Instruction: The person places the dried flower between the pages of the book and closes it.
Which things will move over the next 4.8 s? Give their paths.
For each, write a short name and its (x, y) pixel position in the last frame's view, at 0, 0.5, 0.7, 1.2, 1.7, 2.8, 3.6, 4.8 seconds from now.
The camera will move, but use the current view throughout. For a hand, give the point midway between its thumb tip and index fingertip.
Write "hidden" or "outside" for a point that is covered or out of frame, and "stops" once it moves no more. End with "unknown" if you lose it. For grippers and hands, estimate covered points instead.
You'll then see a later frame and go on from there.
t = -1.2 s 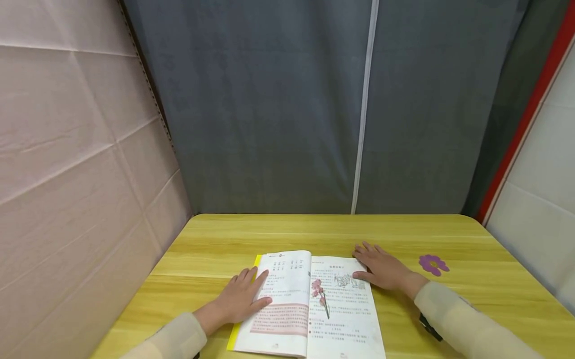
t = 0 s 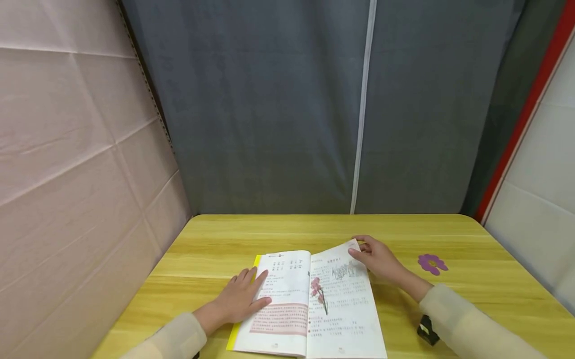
right hand: (351, 246) (332, 252) (315, 271) (290, 319) (285, 329) (281, 331) (354, 278) (398, 274)

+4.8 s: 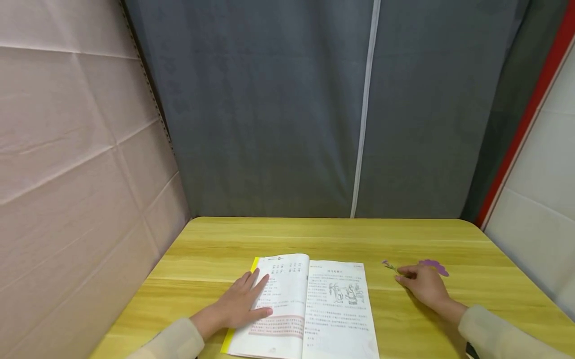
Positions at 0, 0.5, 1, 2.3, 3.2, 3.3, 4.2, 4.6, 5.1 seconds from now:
small leafy dried flower sprig: (393, 267) (390, 268) (389, 272) (378, 273) (341, 273) (337, 276) (322, 287) (319, 292) (320, 296)
right hand: (400, 278) (401, 279) (403, 280) (396, 272) (356, 277) (351, 278) (333, 289) (328, 296) (327, 302)

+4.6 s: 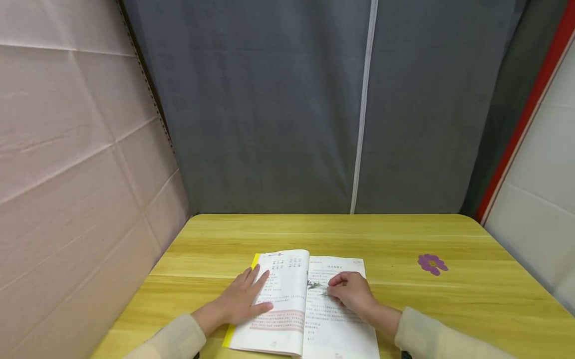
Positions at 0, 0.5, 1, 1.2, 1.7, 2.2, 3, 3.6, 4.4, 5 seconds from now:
right hand: (329, 292) (327, 297) (342, 272) (347, 265) (351, 268) (352, 268) (348, 250) (345, 244) (297, 315) (289, 331)

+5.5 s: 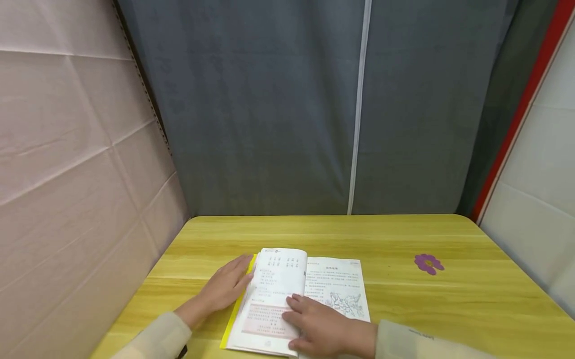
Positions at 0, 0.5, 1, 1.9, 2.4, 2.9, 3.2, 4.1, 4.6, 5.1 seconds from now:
large purple dried flower: (429, 263) (429, 263) (429, 263) (429, 263) (429, 265) (428, 264) (427, 264) (421, 253) (404, 253) (363, 267)
left hand: (251, 269) (265, 287) (265, 289) unknown
right hand: (285, 334) (285, 336) (298, 314) (414, 252) (436, 255) (435, 258) (433, 258) (430, 255) (404, 249) (364, 261)

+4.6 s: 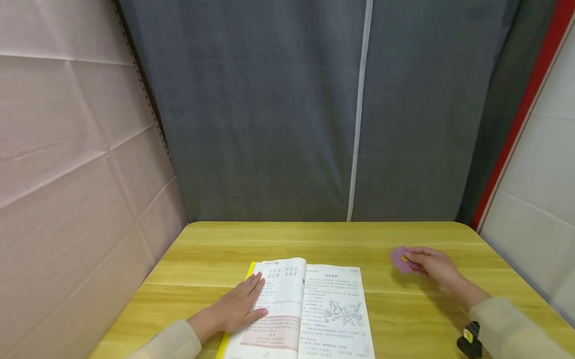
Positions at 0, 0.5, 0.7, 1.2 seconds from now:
large purple dried flower: (404, 260) (363, 274) (349, 283) hidden
right hand: (405, 256) (364, 268) (349, 276) unknown

